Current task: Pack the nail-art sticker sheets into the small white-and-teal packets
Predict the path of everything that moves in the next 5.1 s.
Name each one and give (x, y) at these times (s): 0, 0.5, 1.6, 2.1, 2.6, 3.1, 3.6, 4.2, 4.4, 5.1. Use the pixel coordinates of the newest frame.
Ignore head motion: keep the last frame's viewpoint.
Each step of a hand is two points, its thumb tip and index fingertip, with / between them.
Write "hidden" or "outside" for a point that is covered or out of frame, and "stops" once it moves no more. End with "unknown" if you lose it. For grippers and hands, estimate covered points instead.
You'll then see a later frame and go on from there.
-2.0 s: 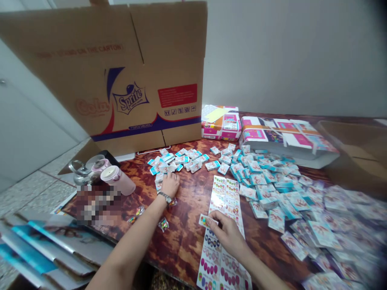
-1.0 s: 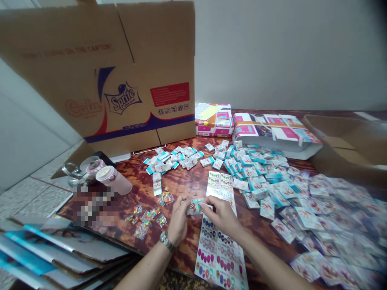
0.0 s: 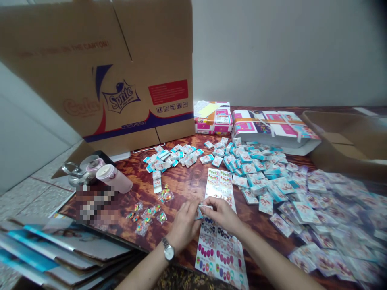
white-and-teal packet: (199, 211) (200, 211) (202, 209) (202, 210) (200, 212) (197, 210) (198, 210) (225, 167) hidden hidden
nail-art sticker sheet: hidden hidden hidden hidden hidden hidden hidden (211, 198) (210, 199) (206, 208)
left hand: (199, 218)/(201, 201) (195, 217)/(202, 200) (195, 218)/(202, 202) (197, 220)/(203, 209) (196, 219)/(201, 206) (195, 217)/(195, 199) (196, 215)/(195, 196) (203, 220)/(203, 199) (201, 223)/(204, 207) (205, 218)/(203, 198)
right hand: (203, 206)/(204, 210) (204, 209)/(202, 210) (200, 209)/(199, 202) (202, 209)/(202, 210) (204, 210)/(199, 205) (202, 209)/(197, 206) (204, 213)/(200, 197) (227, 174)/(233, 165) (215, 194)/(219, 175) (212, 203)/(205, 200)

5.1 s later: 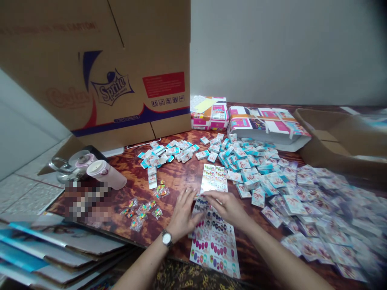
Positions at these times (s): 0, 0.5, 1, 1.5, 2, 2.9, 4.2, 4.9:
white-and-teal packet: (152, 178) (152, 178) (152, 178) (152, 178) (152, 178) (152, 178) (178, 184) (191, 197)
nail-art sticker sheet: (202, 203) (196, 211) (192, 209) (191, 209) (193, 202) (193, 198) (191, 187) (197, 192)
small clear bag of colourful beads: hidden hidden (159, 191) (159, 191) (162, 189) (186, 200) (188, 187) hidden
left hand: (200, 213)/(198, 193) (196, 205)/(196, 205) (193, 210)/(192, 202) (180, 203)/(182, 199) (164, 182)/(167, 184) (188, 207)/(194, 200) (170, 190)/(175, 178) (184, 203)/(189, 186)
right hand: (208, 198)/(200, 195) (202, 216)/(193, 215) (201, 211)/(192, 208) (195, 208)/(193, 209) (197, 203)/(197, 204) (193, 199)/(193, 199) (192, 187)/(191, 188) (192, 193)/(191, 192)

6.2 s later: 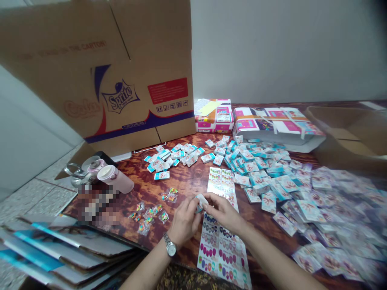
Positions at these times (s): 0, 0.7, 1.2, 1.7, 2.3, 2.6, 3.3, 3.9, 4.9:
nail-art sticker sheet: hidden hidden hidden (213, 199) (208, 206) (203, 211) (203, 213) (198, 215) (198, 206)
small clear bag of colourful beads: hidden hidden hidden hidden hidden hidden (171, 194) (171, 194) (195, 208)
left hand: (197, 212)/(202, 199) (195, 213)/(195, 196) (197, 209)/(194, 188) (199, 215)/(200, 201) (208, 220)/(203, 197) (200, 205)/(200, 208) (203, 214)/(202, 208) (196, 210)/(195, 207) (194, 207)/(191, 208)
right hand: (204, 204)/(198, 198) (201, 202)/(197, 201) (202, 201)/(196, 191) (212, 213)/(211, 190) (214, 203)/(204, 200) (211, 212)/(200, 209) (207, 208)/(204, 209) (203, 211)/(200, 210) (199, 204)/(200, 207)

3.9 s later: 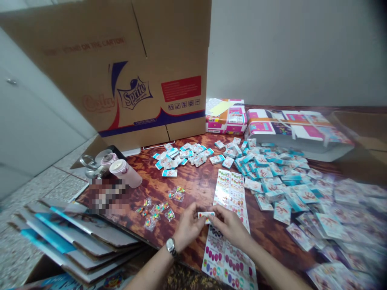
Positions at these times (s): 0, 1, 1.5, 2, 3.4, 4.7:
white-and-teal packet: (170, 173) (170, 173) (170, 173) (171, 168) (207, 208) (212, 208)
nail-art sticker sheet: (206, 217) (206, 208) (209, 208) (209, 206) (214, 207) hidden
small clear bag of colourful beads: (179, 193) (204, 210) (207, 210) (207, 207) (212, 208) hidden
left hand: (204, 211)/(204, 208) (202, 208)/(200, 209) (195, 195)/(194, 195) (176, 179)/(178, 173) (201, 212)/(209, 198) (205, 219)/(213, 208)
right hand: (212, 213)/(208, 212) (208, 206)/(208, 209) (209, 207)/(211, 209) (211, 204)/(213, 207) (214, 206)/(213, 207) (213, 208)/(209, 202)

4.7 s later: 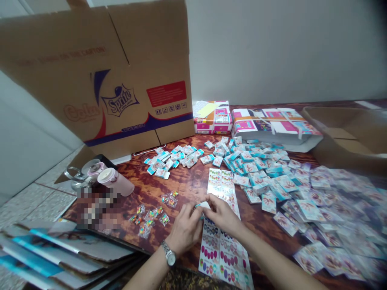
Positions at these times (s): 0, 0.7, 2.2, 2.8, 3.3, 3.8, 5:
nail-art sticker sheet: hidden hidden hidden (213, 203) (213, 203) (215, 210) (204, 222)
left hand: (198, 219)/(204, 207) (198, 218)/(200, 202) (204, 214)/(199, 192) (209, 236)/(213, 221) (211, 237)/(213, 219) (212, 212)/(216, 217) (205, 219)/(202, 213)
right hand: (204, 208)/(201, 202) (205, 207)/(199, 201) (209, 199)/(207, 192) (230, 226)/(223, 200) (230, 216)/(223, 211) (229, 208)/(216, 204) (212, 226)/(204, 219)

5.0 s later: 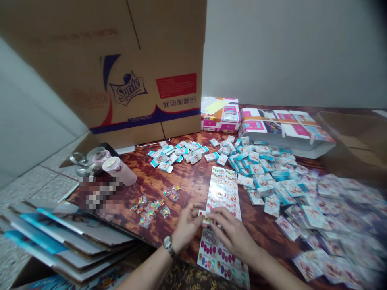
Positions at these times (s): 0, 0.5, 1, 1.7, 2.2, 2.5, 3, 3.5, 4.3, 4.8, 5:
white-and-teal packet: (169, 168) (169, 168) (169, 168) (169, 168) (170, 173) (171, 175) (194, 190) (199, 196) (202, 200) (202, 196) (202, 196)
nail-art sticker sheet: (205, 217) (206, 208) (205, 199) (206, 208) (207, 202) (206, 193) (203, 190) (205, 194) hidden hidden hidden
small clear bag of colourful beads: (174, 193) (175, 191) (189, 194) (201, 210) (203, 201) (203, 192) (200, 190) hidden hidden hidden hidden
left hand: (207, 215)/(204, 208) (177, 185)/(175, 184) (190, 195)/(189, 195) (204, 202)/(203, 203) (167, 173)/(171, 169) (173, 178)/(172, 172) (194, 195)/(194, 184) (198, 202)/(199, 190) stops
right hand: (214, 222)/(206, 214) (207, 205)/(207, 210) (206, 198)/(206, 203) (204, 203)/(204, 207) (206, 198)/(207, 204) (206, 189)/(205, 194) (202, 186)/(202, 191) (204, 193)/(199, 195) (203, 194)/(202, 195) (201, 193)/(201, 198) (202, 192)/(201, 199)

